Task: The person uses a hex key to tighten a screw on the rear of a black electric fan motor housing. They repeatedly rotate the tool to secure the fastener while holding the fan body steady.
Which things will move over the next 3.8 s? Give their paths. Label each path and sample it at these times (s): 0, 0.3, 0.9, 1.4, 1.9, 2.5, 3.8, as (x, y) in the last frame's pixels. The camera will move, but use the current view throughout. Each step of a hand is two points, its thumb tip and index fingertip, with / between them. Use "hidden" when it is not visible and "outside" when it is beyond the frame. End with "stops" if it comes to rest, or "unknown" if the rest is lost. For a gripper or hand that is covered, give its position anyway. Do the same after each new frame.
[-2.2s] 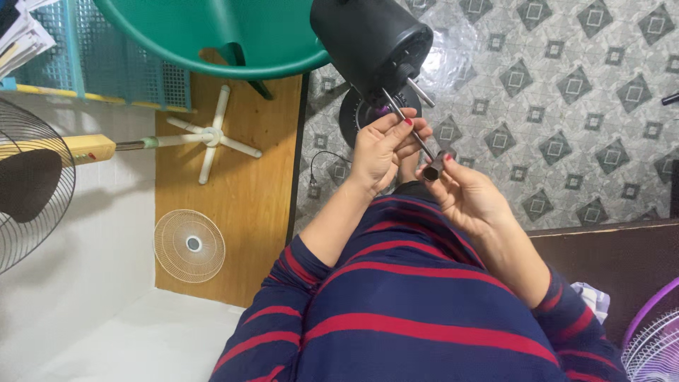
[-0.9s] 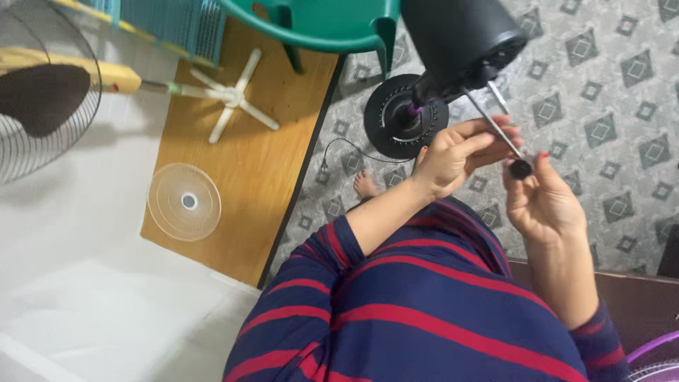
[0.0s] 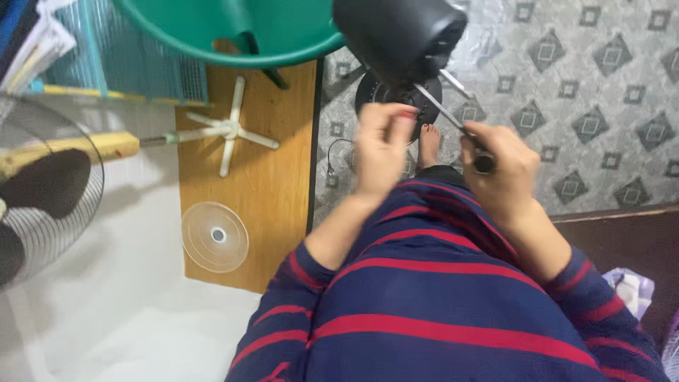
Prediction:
T-handle metal hex key tool: (458, 125) (453, 125) (435, 122) (444, 131) (447, 123) (447, 120) (440, 123)
black electric fan motor housing: (399, 34) (432, 36) (440, 34) (426, 34) stops
left hand: (412, 115)/(415, 109) (427, 30)/(428, 6) (437, 7)/(449, 1) (441, 19)/(447, 2) (443, 22)/(450, 3) stops
right hand: (466, 139)/(468, 126) (454, 136)/(460, 126) (436, 131)/(436, 123) (446, 141)/(446, 135) (447, 139)/(457, 129) (445, 140)/(457, 126) (444, 128)/(452, 135)

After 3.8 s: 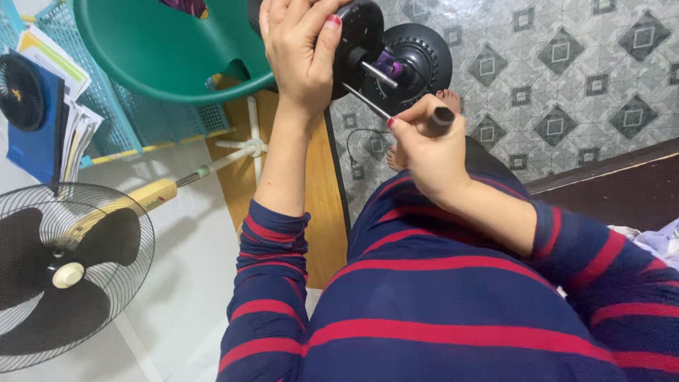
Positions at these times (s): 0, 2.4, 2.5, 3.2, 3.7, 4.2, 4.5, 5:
T-handle metal hex key tool: (386, 117) (400, 108) (398, 109) (393, 111) (393, 112) (396, 106) (460, 131) (463, 93)
black electric fan motor housing: (329, 42) (339, 42) (341, 41) (338, 35) (340, 30) (338, 30) (335, 38) (340, 47)
left hand: (337, 21)/(347, 1) (350, 15)/(346, 16) (350, 14)/(347, 12) (345, 14)/outside (347, 3)/outside (350, 2)/outside (354, 20)/outside (376, 25)/(374, 3)
right hand: (392, 121)/(402, 126) (395, 139)/(407, 110) (398, 137)/(405, 111) (402, 131)/(402, 111) (397, 115)/(396, 118) (402, 111)/(399, 116) (466, 139)/(468, 129) (469, 99)/(476, 97)

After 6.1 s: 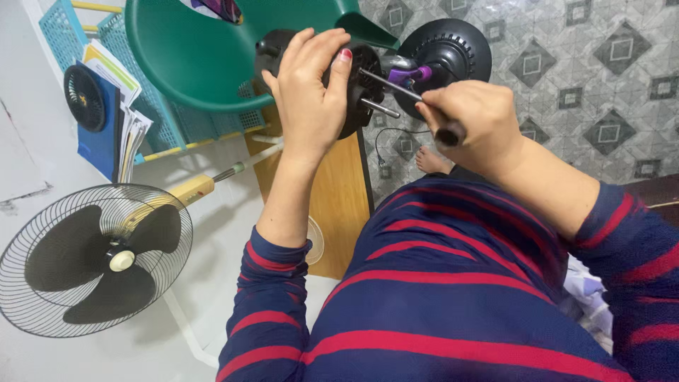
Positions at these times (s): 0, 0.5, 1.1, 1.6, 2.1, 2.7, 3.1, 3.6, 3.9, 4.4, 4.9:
T-handle metal hex key tool: (415, 97) (422, 84) (425, 95) (416, 94) (423, 107) (439, 95) (413, 86) (409, 90) (410, 90) (411, 88) (402, 92)
left hand: (346, 54)/(348, 41) (339, 52)/(346, 38) (352, 56)/(351, 37) (354, 65)/(360, 45) (351, 75)/(356, 58) (339, 59)/(335, 39) stops
right hand: (420, 105)/(427, 101) (430, 87)/(435, 87) (428, 104)/(427, 90) (447, 113)/(432, 93) (430, 113)/(428, 119) (452, 106)/(452, 97) (422, 99)/(419, 88) (419, 102)/(417, 91) (422, 101)/(418, 91) (422, 99)/(418, 88) (423, 106)/(412, 93)

